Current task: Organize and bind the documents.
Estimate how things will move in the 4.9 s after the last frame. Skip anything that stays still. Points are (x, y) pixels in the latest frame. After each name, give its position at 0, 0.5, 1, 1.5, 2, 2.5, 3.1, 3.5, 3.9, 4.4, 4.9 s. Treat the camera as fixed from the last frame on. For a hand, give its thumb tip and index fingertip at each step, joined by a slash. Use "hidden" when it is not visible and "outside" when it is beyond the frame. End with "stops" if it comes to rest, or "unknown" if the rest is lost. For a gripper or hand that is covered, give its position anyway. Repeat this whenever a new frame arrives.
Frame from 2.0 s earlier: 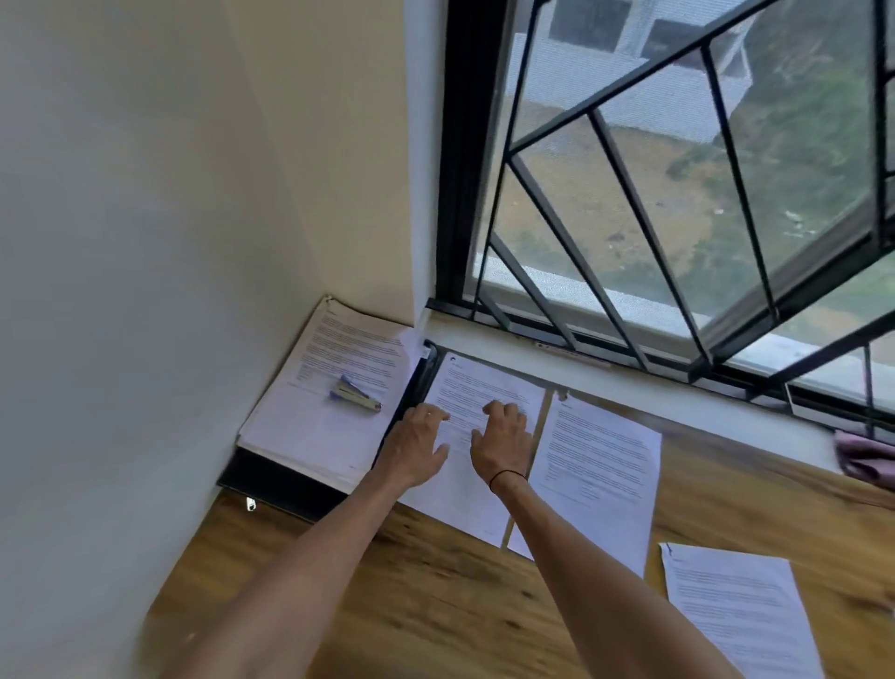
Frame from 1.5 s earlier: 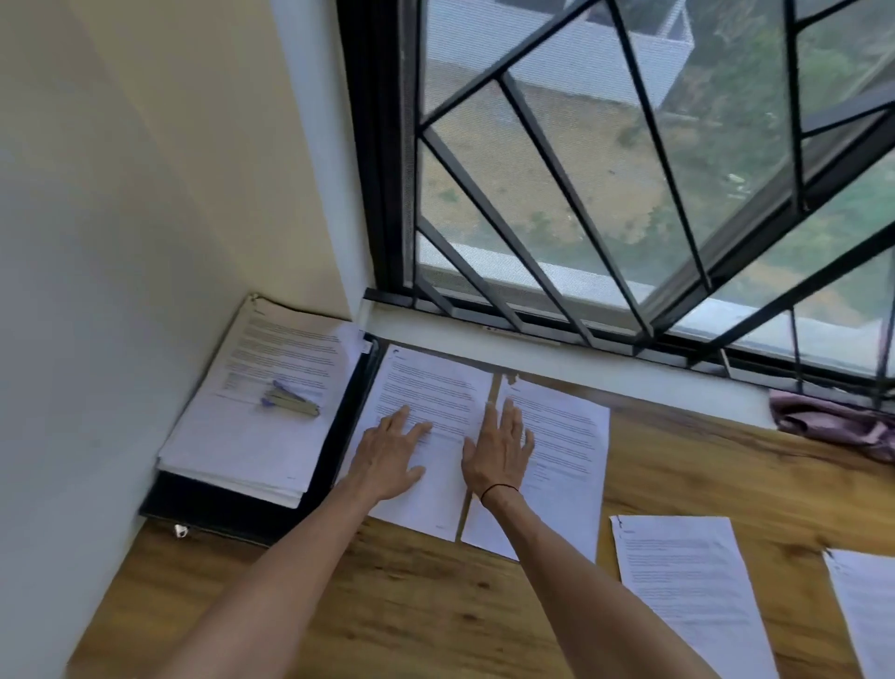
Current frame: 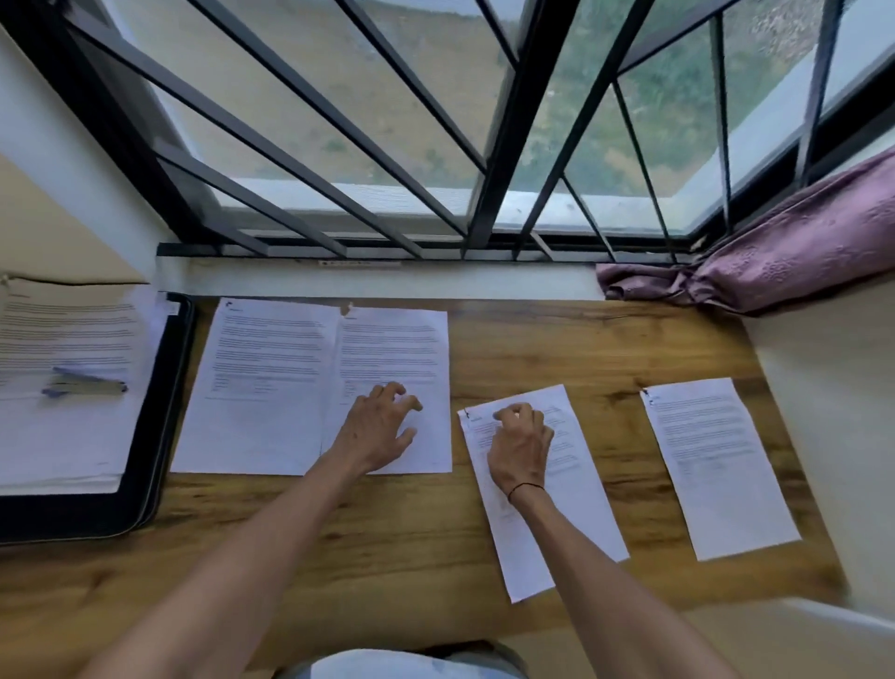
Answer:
printed paper sheet: (543, 486) (544, 488) (552, 489) (547, 491) (541, 490) (541, 490) (539, 484) (540, 482) (529, 487) (508, 495) hidden
printed paper sheet: (717, 463) (717, 463) (717, 463) (717, 463) (687, 465) (688, 466) (653, 452) (651, 446) (598, 464) (557, 465) (521, 487)
left hand: (414, 428)/(416, 406) (459, 449)/(462, 426) (490, 440)/(488, 423) (519, 451)/(521, 436) (526, 455)/(526, 437) (529, 461)/(525, 438) (529, 464)/(532, 428) (529, 460)/(535, 425) (491, 425)/(484, 400) (489, 420)/(473, 405) (482, 407)/(476, 416)
right hand: (508, 444)/(497, 425) (506, 451)/(498, 426) (585, 437)/(604, 413) (602, 434)/(638, 419) (592, 436)/(628, 417) (589, 432)/(627, 416) (583, 432)/(608, 411) (607, 455)/(613, 429) (563, 423)/(571, 406) (576, 436)/(616, 420) (548, 461)/(588, 437)

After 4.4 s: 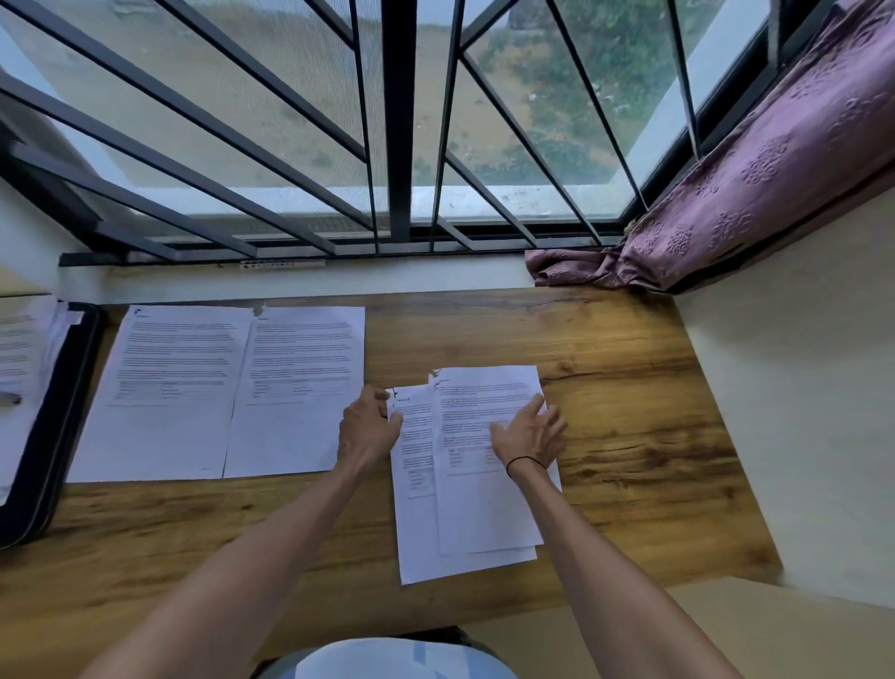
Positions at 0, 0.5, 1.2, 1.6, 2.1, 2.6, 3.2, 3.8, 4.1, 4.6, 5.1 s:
printed paper sheet: (165, 392) (165, 392) (165, 392) (165, 392) (165, 392) (166, 391) (136, 383) outside outside outside (102, 333)
printed paper sheet: (489, 456) (447, 481) (359, 442) (296, 393) (300, 380) (301, 389) (308, 390) (277, 348) (202, 287) (169, 308) (178, 369)
left hand: (399, 412)/(384, 399) (392, 400)/(391, 410) (306, 366)/(322, 383) (256, 356)/(251, 359) (263, 370)/(246, 366) (269, 388)/(246, 367) (272, 391)/(247, 363) (263, 341)/(265, 332) (196, 301)/(197, 286) (151, 304)/(154, 288) (130, 301)/(152, 323)
right hand: (494, 425)/(534, 406) (465, 451)/(507, 425) (411, 389)/(413, 388) (350, 355)/(356, 351) (344, 355)/(365, 341) (346, 362)/(364, 352) (367, 357)/(373, 350) (320, 337)/(332, 322) (258, 300)/(263, 276) (240, 312)/(245, 305) (251, 338)/(256, 331)

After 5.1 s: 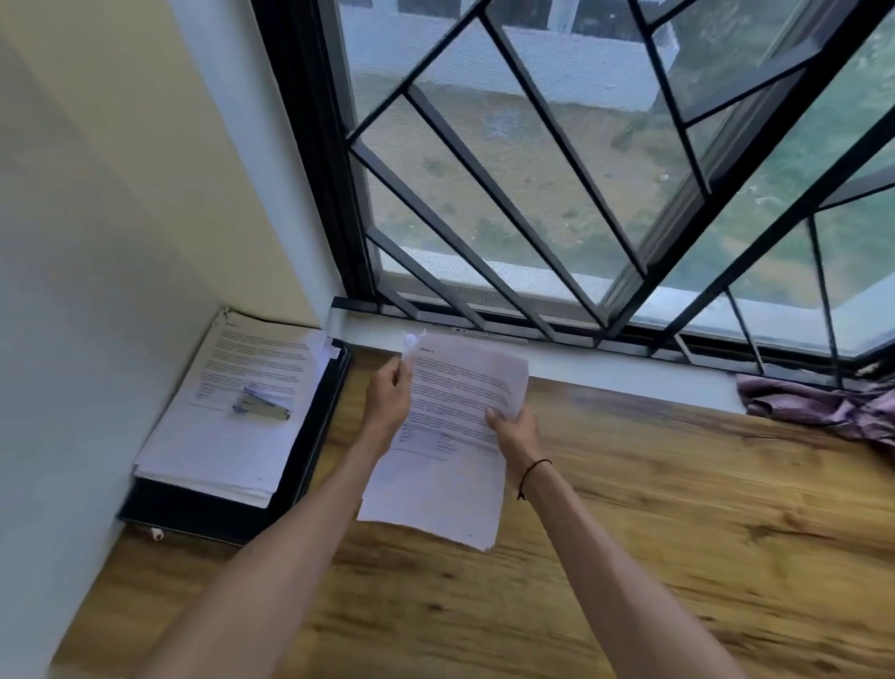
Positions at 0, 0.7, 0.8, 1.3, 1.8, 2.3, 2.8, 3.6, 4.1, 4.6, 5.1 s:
small blue and silver stapler: (262, 405) (262, 405) (262, 405) (262, 405) (262, 405) (262, 405) (262, 405) hidden hidden (263, 400) (285, 383)
printed paper sheet: (475, 423) (488, 376) (491, 373) hidden hidden hidden hidden hidden hidden hidden hidden
printed paper sheet: (447, 437) (434, 440) (435, 443) (442, 449) (429, 387) (421, 384) (384, 398) (329, 456) (277, 493) (227, 507) (241, 519)
left hand: (411, 361)/(418, 382) (411, 397)/(390, 388) (412, 399)/(394, 395) (422, 409)/(424, 393) (412, 359)/(391, 339) (393, 371)/(395, 361) (330, 358)/(347, 368) (243, 390)/(216, 377) (252, 386)/(254, 404) (211, 398)/(207, 414) (219, 411)/(210, 433)
right hand: (487, 412)/(487, 404) (469, 421)/(487, 407) (470, 421)/(490, 408) (463, 410)/(470, 403) (455, 364)/(464, 353) (451, 380)/(451, 377) (418, 362)/(417, 369) (333, 392)/(340, 408) (281, 426)/(295, 437) (258, 395)/(266, 381) (260, 395)/(273, 383)

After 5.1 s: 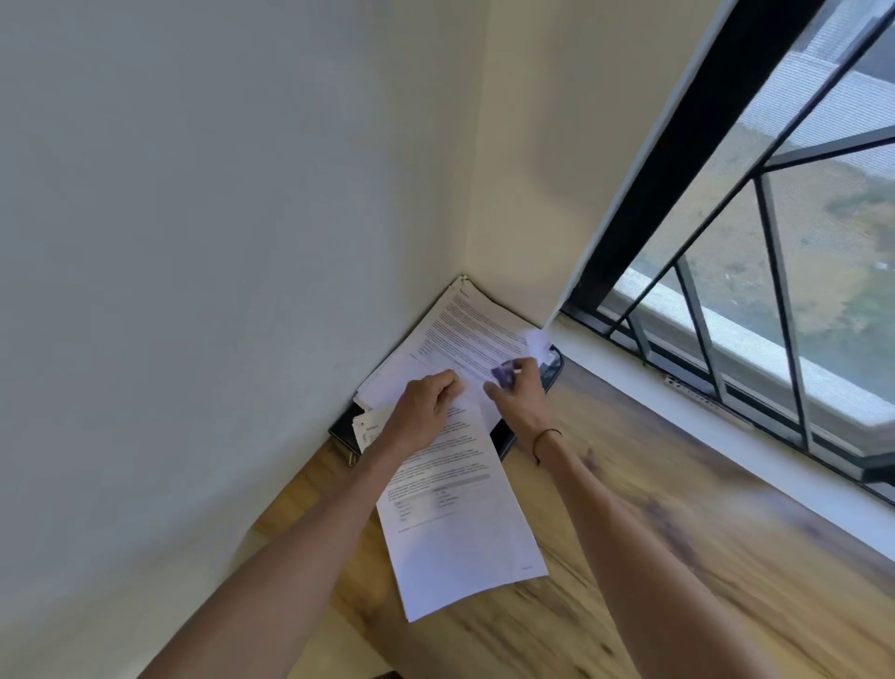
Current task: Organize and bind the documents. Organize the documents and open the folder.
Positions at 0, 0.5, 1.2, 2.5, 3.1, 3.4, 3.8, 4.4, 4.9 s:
small blue and silver stapler: (505, 374) (582, 450) (607, 472) (608, 473) (604, 474) (578, 482) (565, 419) (541, 377) (535, 409)
black zippered folder: (345, 428) (345, 428) (345, 428) (345, 428) (345, 428) (345, 428) (345, 428) (345, 428) (436, 483)
printed paper sheet: (450, 497) (506, 529) (510, 542) (509, 536) (497, 518) (490, 486) (480, 421) (451, 373) hidden
left hand: (458, 384)/(446, 402) (553, 427)/(544, 427) (593, 464)/(589, 449) (582, 469)/(577, 474) (564, 439)/(549, 449) (555, 402)/(547, 408) (463, 389)/(457, 361) (396, 404)/(361, 399) (375, 425)/(337, 433)
right hand: (487, 379)/(500, 372) (562, 460)/(575, 446) (583, 484)/(604, 476) (593, 489)/(607, 485) (566, 490)/(588, 485) (536, 478)/(548, 488) (529, 409)/(547, 418) (516, 388)/(520, 384) (507, 425)/(534, 412)

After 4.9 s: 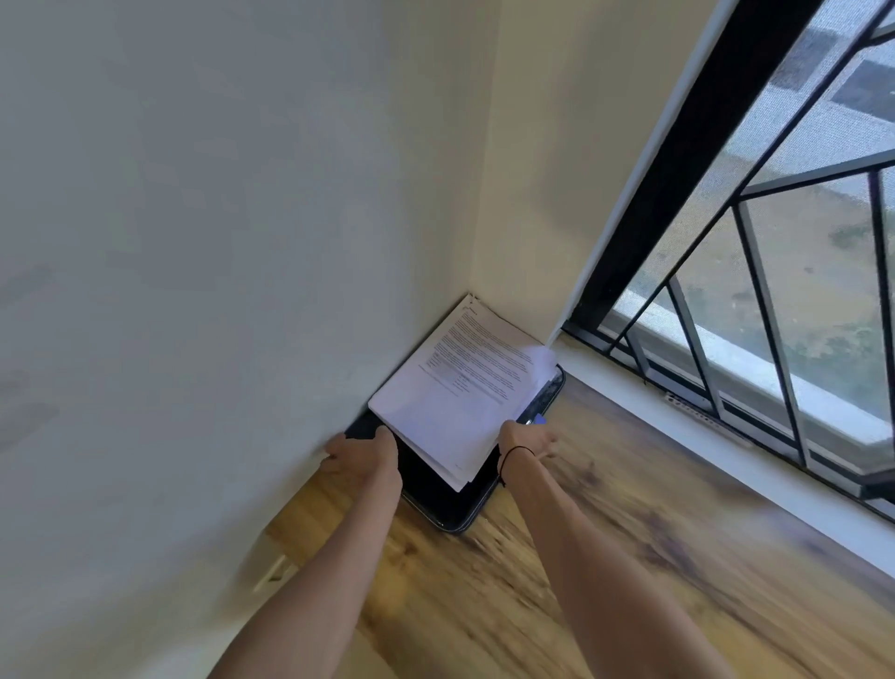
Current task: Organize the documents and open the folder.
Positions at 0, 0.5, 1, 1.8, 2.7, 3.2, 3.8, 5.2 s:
small blue and silver stapler: (537, 421) (550, 434) (640, 500) outside outside outside outside outside
black zippered folder: (441, 497) (447, 495) (521, 554) outside outside stops
thick stack of printed documents: (461, 392) (470, 415) (575, 483) (815, 658) outside outside outside (647, 570)
left hand: (383, 434)/(347, 441) (389, 464)/(354, 442) (475, 528)/(438, 485) (695, 617)/(651, 539) outside/(753, 599) outside/(783, 618) outside/(765, 646) (555, 539)/(522, 501)
right hand: (510, 436)/(536, 425) (531, 437)/(555, 426) (617, 507)/(634, 498) outside outside outside outside (672, 621)/(668, 602)

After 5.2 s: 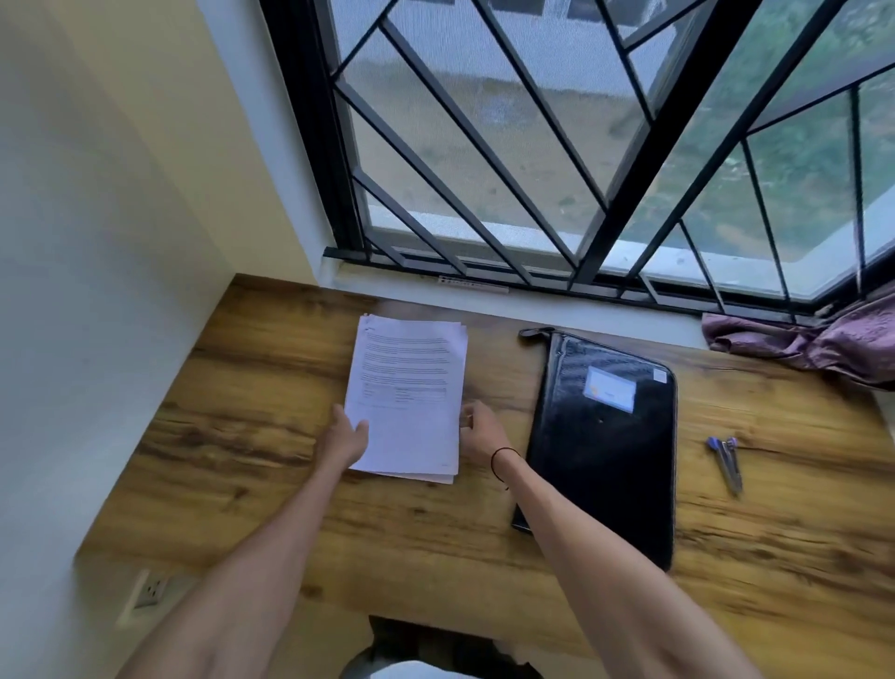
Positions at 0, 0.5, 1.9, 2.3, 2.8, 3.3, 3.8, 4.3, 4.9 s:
black zippered folder: (601, 441) (601, 441) (606, 382) (607, 366) (625, 357) (634, 363) (592, 355) (575, 365) (545, 376)
left hand: (362, 420)/(333, 407) (448, 410)/(436, 394) (548, 395)/(549, 355) (557, 355)/(553, 342) (571, 346)/(562, 341) (575, 351)/(564, 344) (527, 345)/(526, 338) (487, 426)/(499, 400) (572, 345)/(544, 322)
right hand: (464, 432)/(462, 421) (566, 430)/(572, 419) (694, 390)/(697, 402) (674, 370)/(695, 376) (573, 374)/(617, 376) (568, 367)/(578, 384) (705, 410)/(712, 412) (681, 380)/(680, 392) (576, 433)/(560, 437)

